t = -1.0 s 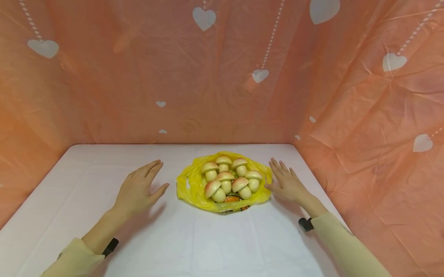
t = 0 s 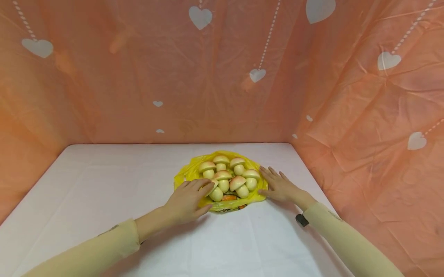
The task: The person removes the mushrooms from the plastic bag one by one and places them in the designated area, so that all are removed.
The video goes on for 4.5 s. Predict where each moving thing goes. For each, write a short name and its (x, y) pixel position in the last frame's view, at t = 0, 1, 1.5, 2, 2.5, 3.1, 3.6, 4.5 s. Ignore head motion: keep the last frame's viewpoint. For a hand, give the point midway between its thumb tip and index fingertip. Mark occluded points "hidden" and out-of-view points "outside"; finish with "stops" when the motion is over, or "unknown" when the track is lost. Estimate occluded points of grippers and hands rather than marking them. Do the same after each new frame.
cream mushroom with pink cap: (214, 192) (213, 189) (212, 189) (211, 189) (209, 184) (197, 176) (176, 168) (132, 162)
left hand: (211, 196) (215, 191) (214, 192) (213, 192) (209, 187) (195, 180) (174, 173) (130, 166)

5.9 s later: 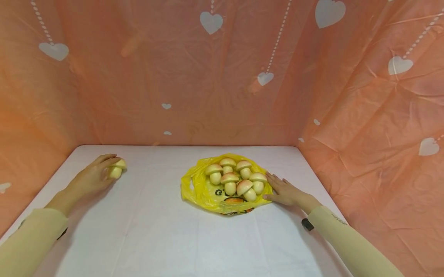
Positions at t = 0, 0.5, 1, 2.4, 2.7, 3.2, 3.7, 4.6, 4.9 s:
left hand: (114, 169) (113, 169) (113, 170) (176, 157) (191, 161) (208, 168) (213, 171) stops

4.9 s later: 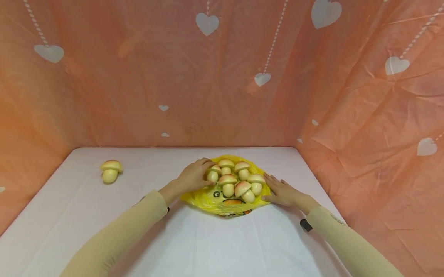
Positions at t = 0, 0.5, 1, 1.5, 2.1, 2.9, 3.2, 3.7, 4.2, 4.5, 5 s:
cream mushroom with pink cap: (213, 175) (212, 174) (213, 168) (205, 160) (187, 157) (156, 158) (142, 161) (134, 168) stops
left hand: (213, 173) (212, 173) (211, 169) (203, 161) (186, 160) (153, 159) (140, 163) (131, 169) stops

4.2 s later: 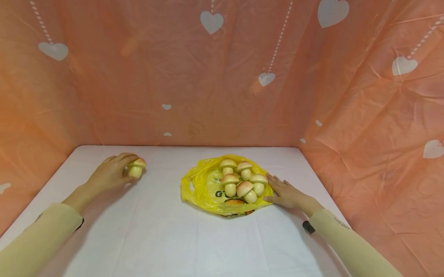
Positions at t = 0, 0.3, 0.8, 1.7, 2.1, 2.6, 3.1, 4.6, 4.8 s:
left hand: (135, 169) (134, 169) (133, 170) (135, 167) (148, 159) (173, 157) (201, 163) (231, 183) (232, 183)

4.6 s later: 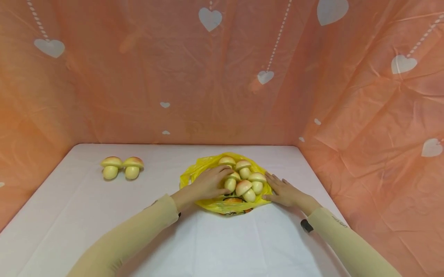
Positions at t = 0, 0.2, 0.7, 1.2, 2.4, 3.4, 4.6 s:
cream mushroom with pink cap: (231, 182) (231, 182) (231, 182) (227, 179) (190, 162) (160, 160) (153, 167)
left hand: (230, 182) (230, 182) (229, 182) (225, 179) (187, 164) (158, 161) (151, 167)

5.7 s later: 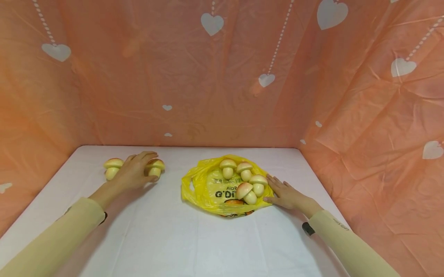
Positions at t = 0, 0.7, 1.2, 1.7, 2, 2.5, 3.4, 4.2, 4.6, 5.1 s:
cream mushroom with pink cap: (228, 168) (228, 168) (228, 168) (228, 168) (228, 168) (229, 169) (229, 167) (230, 165) (227, 162) (215, 159)
left hand: (155, 166) (172, 153) (199, 154) (217, 157) (226, 158) (229, 165) (229, 168) (230, 165) (226, 163) (213, 160)

